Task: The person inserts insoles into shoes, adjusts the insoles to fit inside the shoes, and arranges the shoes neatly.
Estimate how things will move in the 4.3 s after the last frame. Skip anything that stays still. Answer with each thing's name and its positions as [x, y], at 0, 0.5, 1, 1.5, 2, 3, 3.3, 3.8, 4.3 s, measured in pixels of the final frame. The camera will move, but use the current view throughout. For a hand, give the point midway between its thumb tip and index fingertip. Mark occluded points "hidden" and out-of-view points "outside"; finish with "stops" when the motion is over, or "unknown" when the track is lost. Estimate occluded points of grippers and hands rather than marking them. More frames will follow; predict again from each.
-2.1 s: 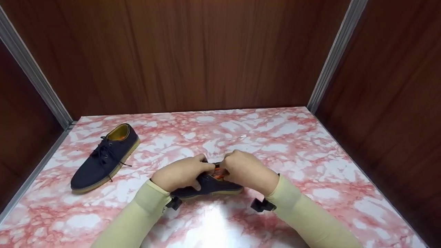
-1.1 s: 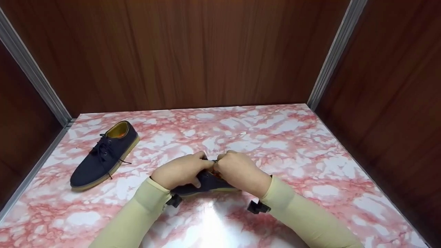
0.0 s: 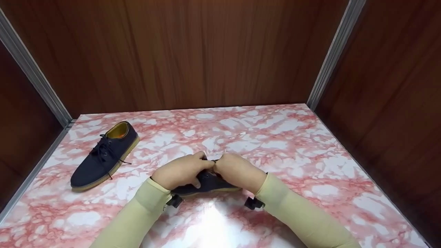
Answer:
right hand: [224, 171] [225, 172] [224, 174] [224, 174] [227, 176] [225, 174] [226, 175] [230, 186] [218, 181]

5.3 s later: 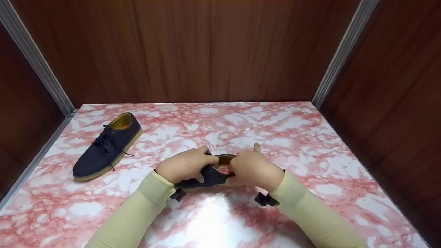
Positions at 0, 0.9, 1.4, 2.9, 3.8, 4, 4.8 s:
navy lace-up shoe: [210, 176] [209, 175] [207, 175] [205, 172] [214, 167] [213, 167] [226, 165]
left hand: [212, 174] [214, 173] [213, 172] [188, 164] [194, 163] stops
right hand: [237, 180] [226, 173] [213, 160] [216, 169] [211, 152] [212, 166] [220, 161]

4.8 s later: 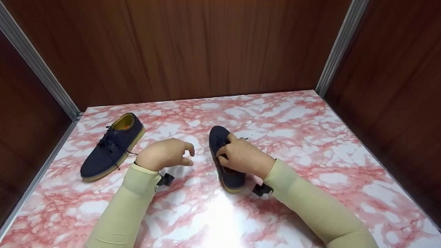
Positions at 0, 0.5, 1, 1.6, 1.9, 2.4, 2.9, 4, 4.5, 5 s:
navy lace-up shoe: [113, 147] [113, 147] [113, 147] [113, 146] [114, 145] [119, 145] [123, 145] [124, 147] [124, 151] [123, 152]
left hand: [195, 159] [195, 159] [174, 142] [123, 130] [122, 137] [127, 138] [129, 134] [136, 130] [137, 134] [132, 129]
right hand: [221, 156] [225, 152] [228, 151] [227, 152] [227, 152] [227, 153] [231, 153] [228, 152] [243, 137] [257, 142]

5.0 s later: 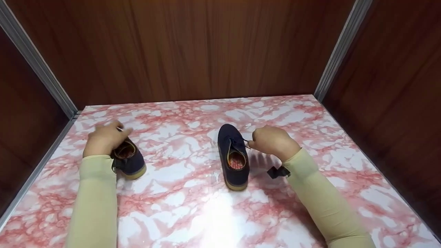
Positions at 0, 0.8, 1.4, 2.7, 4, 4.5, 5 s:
navy lace-up shoe: [123, 152] [126, 152] [131, 152] [147, 152] [173, 161] [190, 159] [207, 158]
left hand: [131, 129] [132, 135] [138, 135] [151, 131] [173, 149] [189, 146] [205, 146]

